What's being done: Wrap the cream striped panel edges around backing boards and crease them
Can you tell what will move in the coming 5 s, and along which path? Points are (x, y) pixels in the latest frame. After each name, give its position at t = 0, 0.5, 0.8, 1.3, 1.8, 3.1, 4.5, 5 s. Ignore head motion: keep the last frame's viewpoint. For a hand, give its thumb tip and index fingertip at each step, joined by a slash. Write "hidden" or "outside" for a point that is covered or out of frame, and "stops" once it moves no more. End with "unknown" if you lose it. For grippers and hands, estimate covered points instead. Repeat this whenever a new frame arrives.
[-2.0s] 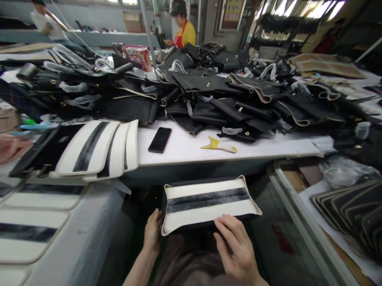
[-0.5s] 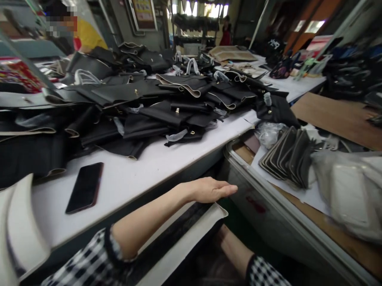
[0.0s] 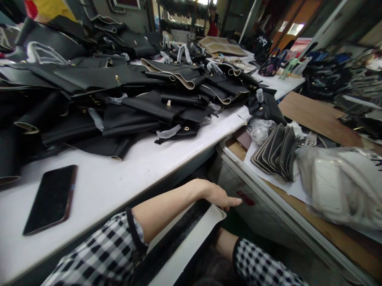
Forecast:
cream black-striped panel on black bag: (178, 242) (174, 244) (175, 242) (174, 240) (178, 233) (178, 244) (178, 236) (184, 227)
yellow scraper with wrapped handle: hidden hidden (264, 235) (242, 231) (236, 232) (223, 259) (195, 179) hidden
left hand: (243, 205)/(228, 217) (219, 223)/(228, 216) (218, 220)/(228, 206) (220, 218)/(226, 199) (218, 214)/(225, 207) (222, 215)/(216, 207) (197, 191)/(199, 186) (196, 187)/(199, 190)

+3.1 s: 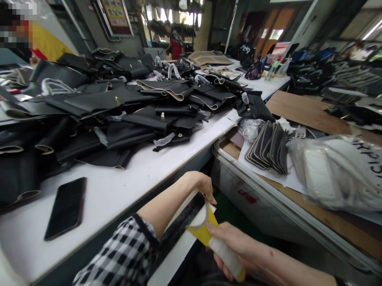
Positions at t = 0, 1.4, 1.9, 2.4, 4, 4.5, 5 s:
cream black-striped panel on black bag: (178, 237) (177, 230) (182, 221) (179, 229) (193, 198) (186, 212) (177, 230)
yellow scraper with wrapped handle: (214, 240) (189, 179) hidden hidden (203, 182) hidden hidden
left hand: (215, 207)/(211, 202) (191, 187)/(194, 184) (190, 185)/(194, 188) (190, 187)/(191, 186) (191, 187)/(191, 193) unknown
right hand: (208, 225)/(211, 256) (186, 183)/(185, 190) unknown

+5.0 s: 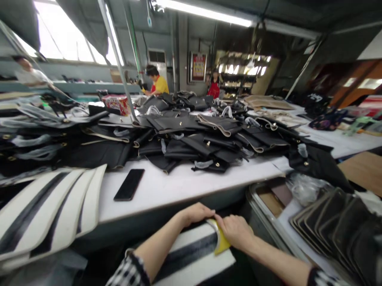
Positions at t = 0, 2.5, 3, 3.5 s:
cream black-striped panel on black bag: (190, 254) (143, 274) (131, 275) (134, 276)

